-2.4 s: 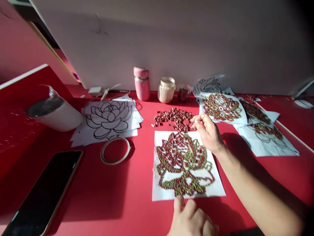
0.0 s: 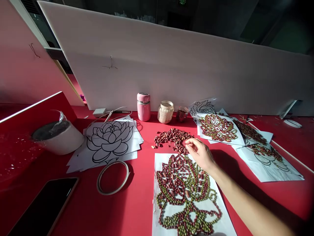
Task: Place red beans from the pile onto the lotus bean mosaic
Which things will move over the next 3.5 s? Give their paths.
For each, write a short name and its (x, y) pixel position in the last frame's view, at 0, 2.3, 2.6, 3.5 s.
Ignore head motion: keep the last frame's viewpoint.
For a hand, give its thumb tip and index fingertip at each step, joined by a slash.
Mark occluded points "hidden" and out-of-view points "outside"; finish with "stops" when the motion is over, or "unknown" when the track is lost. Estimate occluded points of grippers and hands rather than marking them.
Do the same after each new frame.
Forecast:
right hand: (187, 146)/(186, 145) (193, 146)/(192, 148) (218, 194)/(217, 196) (216, 218)/(212, 215)

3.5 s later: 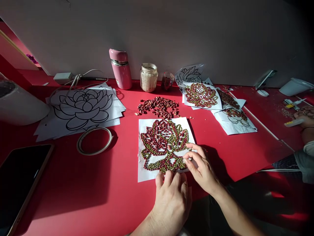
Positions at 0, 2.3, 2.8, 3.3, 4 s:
right hand: (188, 160)/(185, 159) (153, 107)/(152, 109) (152, 106)/(152, 109) (182, 118)/(181, 120) (187, 158)/(186, 161)

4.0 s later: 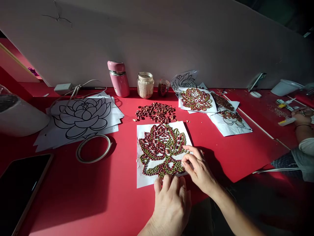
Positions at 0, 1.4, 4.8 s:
right hand: (185, 162)/(184, 164) (188, 156)/(185, 155) (160, 112)/(157, 112)

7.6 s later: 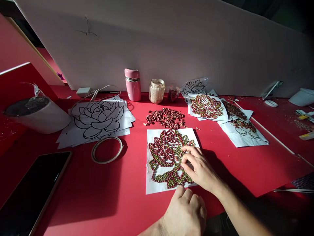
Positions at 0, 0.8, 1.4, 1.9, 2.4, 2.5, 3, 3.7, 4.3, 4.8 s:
paper sheet with round-petal lotus outline: (98, 119) (98, 119) (93, 114) (95, 115) (76, 92) (74, 87) (112, 112) (102, 127) (100, 112) (101, 112)
left hand: (201, 205)/(201, 209) (203, 199)/(201, 206) (125, 126)/(119, 127) (127, 125)/(120, 126) (51, 77)/(50, 83) (35, 68)/(36, 80) (110, 136)/(112, 138) (116, 149)/(116, 148) (79, 124)/(78, 131) (115, 131)/(113, 131)
right hand: (186, 163)/(185, 165) (185, 160)/(185, 157) (195, 155)/(193, 153) (193, 155)/(191, 154) (193, 154)/(191, 154) (193, 155)/(191, 154) (193, 155)/(191, 154) (193, 150)/(186, 147) (194, 153)/(189, 150) (194, 153)/(190, 150)

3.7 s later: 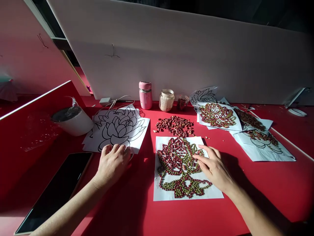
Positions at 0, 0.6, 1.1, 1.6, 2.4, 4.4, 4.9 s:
paper sheet with round-petal lotus outline: (119, 132) (119, 119) (119, 119) (127, 126) (129, 120) (119, 123) (119, 123)
left hand: (129, 152)/(129, 151) (103, 129)/(102, 135) (129, 136)/(128, 136) (152, 159)/(150, 162) (136, 127)/(131, 119) unknown
right hand: (202, 160)/(195, 156) (203, 162)/(198, 159) (203, 163)/(199, 159) (204, 162)/(199, 159) (204, 161)/(200, 158) (175, 126)/(173, 127) (172, 125)/(172, 128)

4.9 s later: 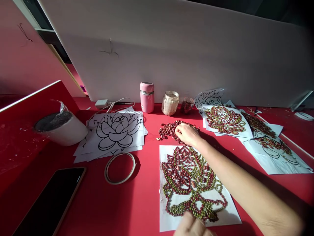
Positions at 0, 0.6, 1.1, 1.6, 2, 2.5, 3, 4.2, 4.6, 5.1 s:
paper sheet with round-petal lotus outline: (117, 130) (116, 129) (113, 128) (107, 115) (100, 119) (119, 123) (99, 121) (133, 131) (106, 146) (106, 146)
paper sheet with seed-pod lotus outline: hidden hidden hidden (118, 134) (118, 134) (118, 134) (117, 134) (179, 122) (206, 122) (209, 118)
left hand: (198, 216)/(197, 226) (144, 136)/(136, 134) (146, 133)/(140, 130) (99, 108)/(96, 114) (87, 110)/(88, 112) (121, 132)/(120, 137) (92, 121)/(90, 129) (131, 143)/(126, 136) (137, 188)/(141, 182) (151, 206)/(156, 198)
right hand: (178, 132)/(177, 135) (179, 134)/(176, 131) (177, 137)/(175, 136) (162, 138)/(159, 135) (128, 139)/(137, 130) (129, 147)/(132, 137) (130, 144)/(132, 136) (205, 163)/(205, 154) (231, 178)/(251, 176) (232, 181)/(254, 180)

